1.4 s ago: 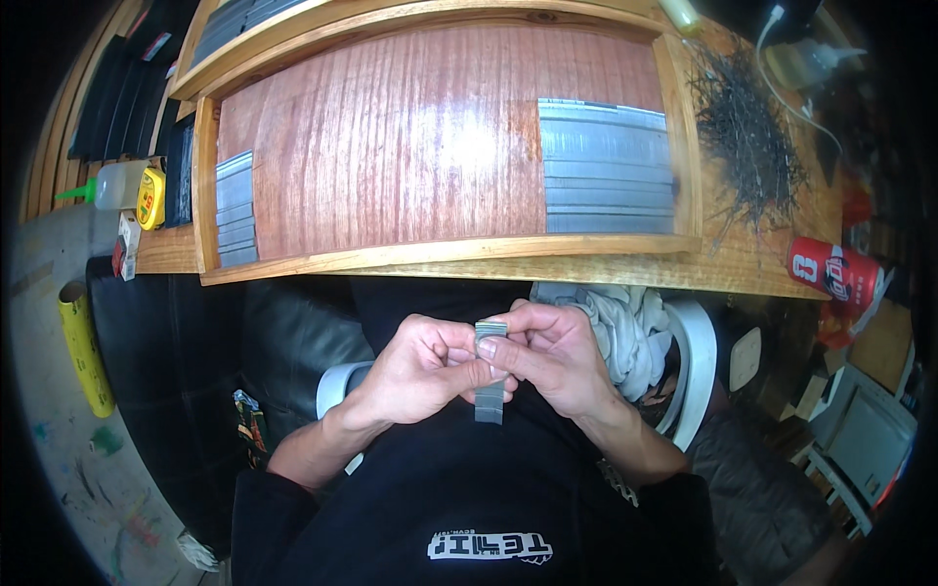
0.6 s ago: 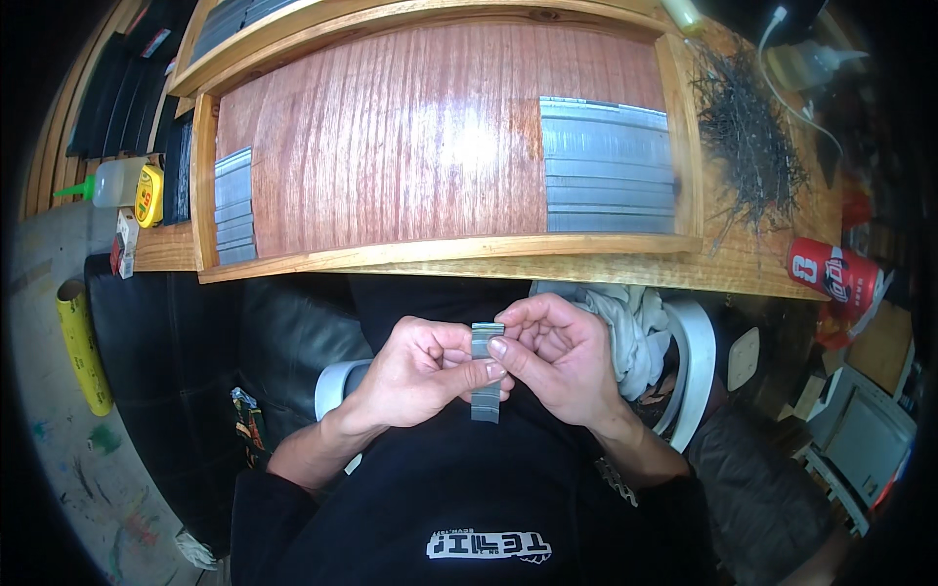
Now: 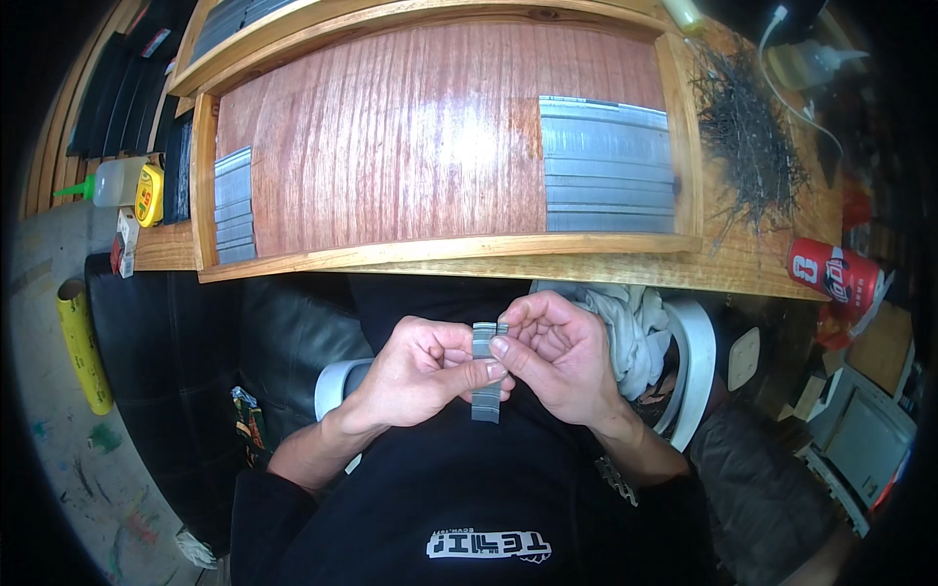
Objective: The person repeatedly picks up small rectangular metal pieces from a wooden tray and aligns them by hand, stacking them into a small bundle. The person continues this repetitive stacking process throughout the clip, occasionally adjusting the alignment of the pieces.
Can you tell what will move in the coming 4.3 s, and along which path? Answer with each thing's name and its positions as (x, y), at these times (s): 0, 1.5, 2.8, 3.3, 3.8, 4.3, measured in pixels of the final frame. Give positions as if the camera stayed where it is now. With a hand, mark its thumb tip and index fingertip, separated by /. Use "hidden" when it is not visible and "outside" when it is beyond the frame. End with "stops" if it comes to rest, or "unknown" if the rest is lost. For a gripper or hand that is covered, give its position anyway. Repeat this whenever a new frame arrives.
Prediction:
bundle of thin gray metal pieces: (487, 372) (498, 362) (523, 323) (506, 355) (504, 343) (505, 359)
left hand: (499, 369)/(511, 359) (513, 360)/(525, 348) (525, 309)/(552, 292) (520, 349)/(530, 342) (517, 339)/(528, 334) (519, 357)/(532, 348)
right hand: (498, 344)/(503, 322) (635, 320)/(629, 306) (521, 338)/(518, 312) (510, 330)/(499, 317) (507, 313)/(496, 311) (504, 332)/(495, 321)

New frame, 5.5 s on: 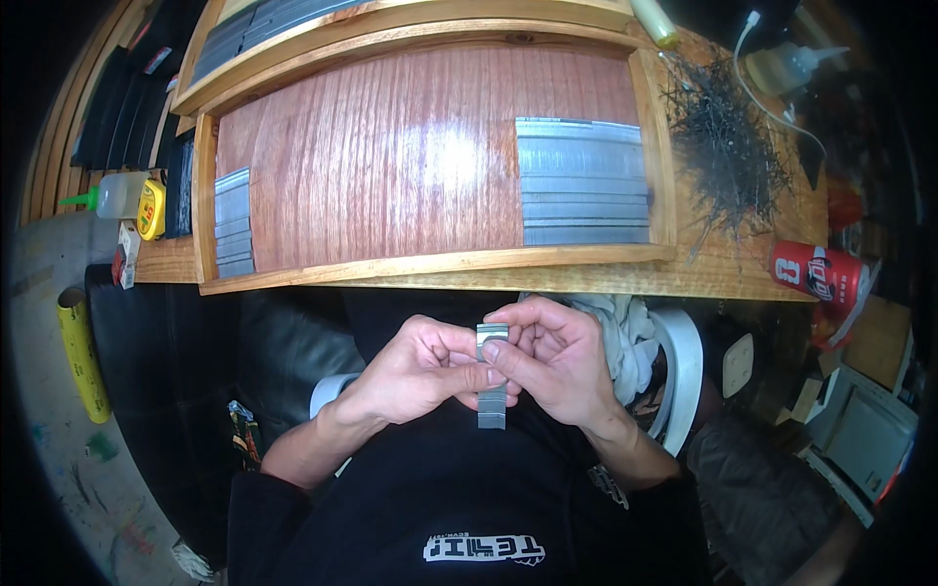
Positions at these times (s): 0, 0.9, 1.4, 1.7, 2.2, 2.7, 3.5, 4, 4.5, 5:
bundle of thin gray metal pieces: (492, 377) (493, 375) (491, 372) (483, 343) (482, 346) (481, 343) (480, 367) (480, 371) (478, 372) hidden
right hand: (489, 348)/(486, 320) (490, 350)/(488, 327) (488, 352)/(481, 328) (488, 318)/(475, 305) (486, 311)/(479, 316) (485, 309)/(482, 320) (489, 340)/(485, 315) (488, 343)/(485, 317) (483, 346)/(477, 319) (448, 375)/(437, 349)

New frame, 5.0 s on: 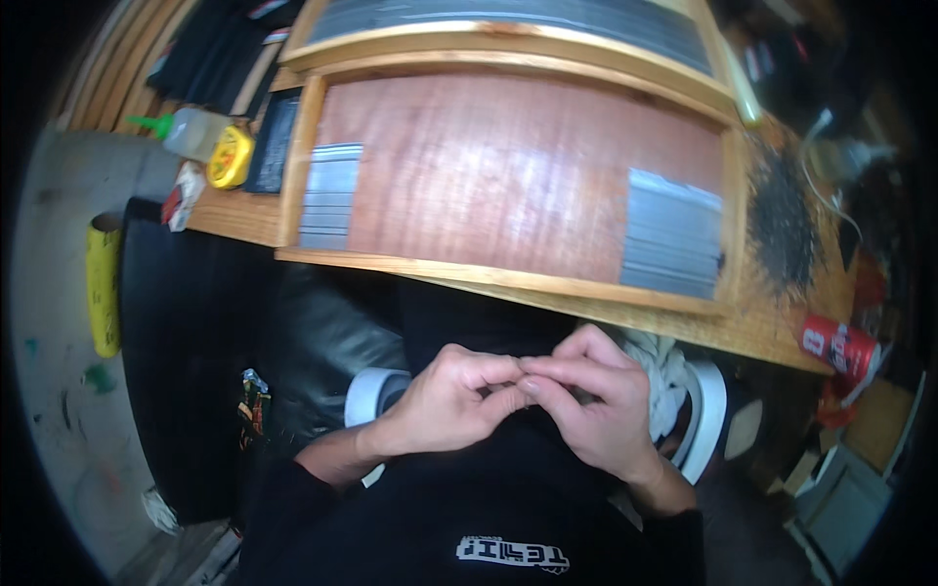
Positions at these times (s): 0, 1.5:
left hand: (536, 393)/(550, 366) (399, 283)/(363, 231)
right hand: (525, 386)/(523, 361) (373, 170)/(385, 187)

